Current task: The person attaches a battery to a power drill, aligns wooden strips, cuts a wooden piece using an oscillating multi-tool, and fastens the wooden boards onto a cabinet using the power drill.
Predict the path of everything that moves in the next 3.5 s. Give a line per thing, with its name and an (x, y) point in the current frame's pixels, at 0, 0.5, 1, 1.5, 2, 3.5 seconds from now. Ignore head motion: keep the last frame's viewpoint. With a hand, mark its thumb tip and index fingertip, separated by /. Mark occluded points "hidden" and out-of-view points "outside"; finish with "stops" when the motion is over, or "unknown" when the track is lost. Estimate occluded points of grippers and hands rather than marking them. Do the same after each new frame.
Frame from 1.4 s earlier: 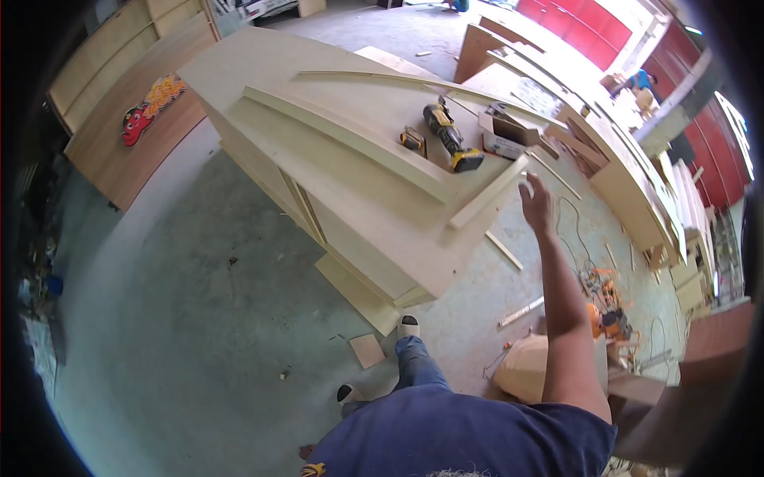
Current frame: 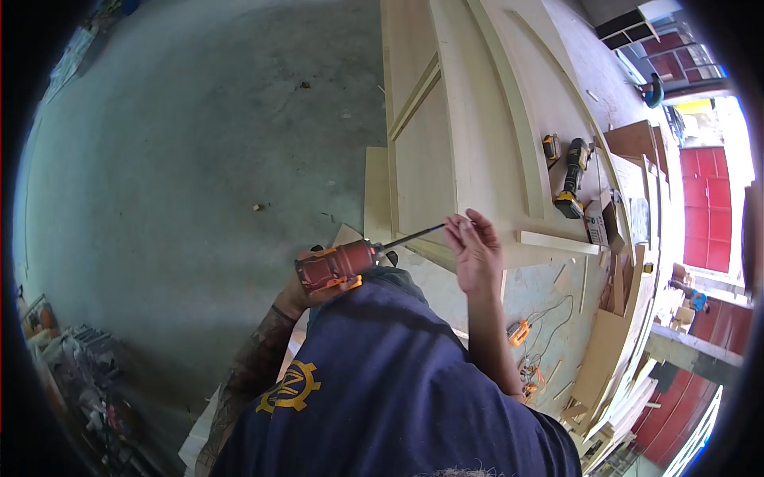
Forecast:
orange and yellow power drill: (338, 265) (291, 264) (302, 256) (350, 251) hidden (362, 237)
small dark screw: (446, 224) (392, 245) (390, 242) (397, 237) hidden hidden
left hand: (355, 282)/(350, 265) (304, 283)/(307, 266) (313, 267)/(322, 271) (356, 253)/(360, 263) unknown
right hand: (470, 224)/(471, 213) (405, 245)/(406, 236) (407, 260)/(406, 256) (472, 219)/(485, 190) (472, 218)/(486, 190) (477, 222)/(491, 192)

